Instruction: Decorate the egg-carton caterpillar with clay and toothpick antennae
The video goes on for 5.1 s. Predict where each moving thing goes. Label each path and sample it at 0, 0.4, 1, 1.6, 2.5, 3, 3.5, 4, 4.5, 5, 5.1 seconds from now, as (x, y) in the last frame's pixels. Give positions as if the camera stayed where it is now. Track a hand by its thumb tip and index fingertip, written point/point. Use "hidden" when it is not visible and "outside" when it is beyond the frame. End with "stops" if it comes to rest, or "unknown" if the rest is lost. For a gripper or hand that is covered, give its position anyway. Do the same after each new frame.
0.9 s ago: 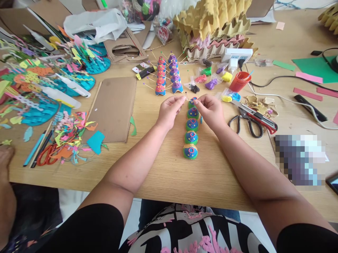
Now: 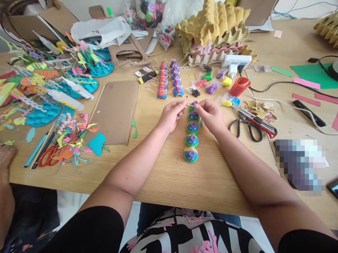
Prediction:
toothpick with black clay tip: (190, 105) (190, 105) (189, 104) (190, 104) (189, 105) (189, 104) (181, 102) (182, 104) (186, 107) (188, 110) (188, 109)
left hand: (188, 100)/(187, 103) (188, 100)/(187, 103) (186, 98)/(186, 104) (187, 98)/(186, 104) (187, 99)/(186, 102) (193, 104)/(190, 105) (181, 100)/(179, 102) (180, 99)/(180, 102) (188, 102)/(188, 106) (190, 105)/(189, 108) (190, 105)/(189, 108)
right hand: (194, 105)/(198, 111) (193, 104)/(197, 111) (195, 104)/(198, 110) (194, 104)/(198, 111) (191, 105)/(196, 112) (192, 106)/(195, 112) (231, 90)/(218, 91) (207, 96)/(209, 95) (194, 105)/(200, 98) (193, 104)/(198, 101) (193, 104)/(198, 102)

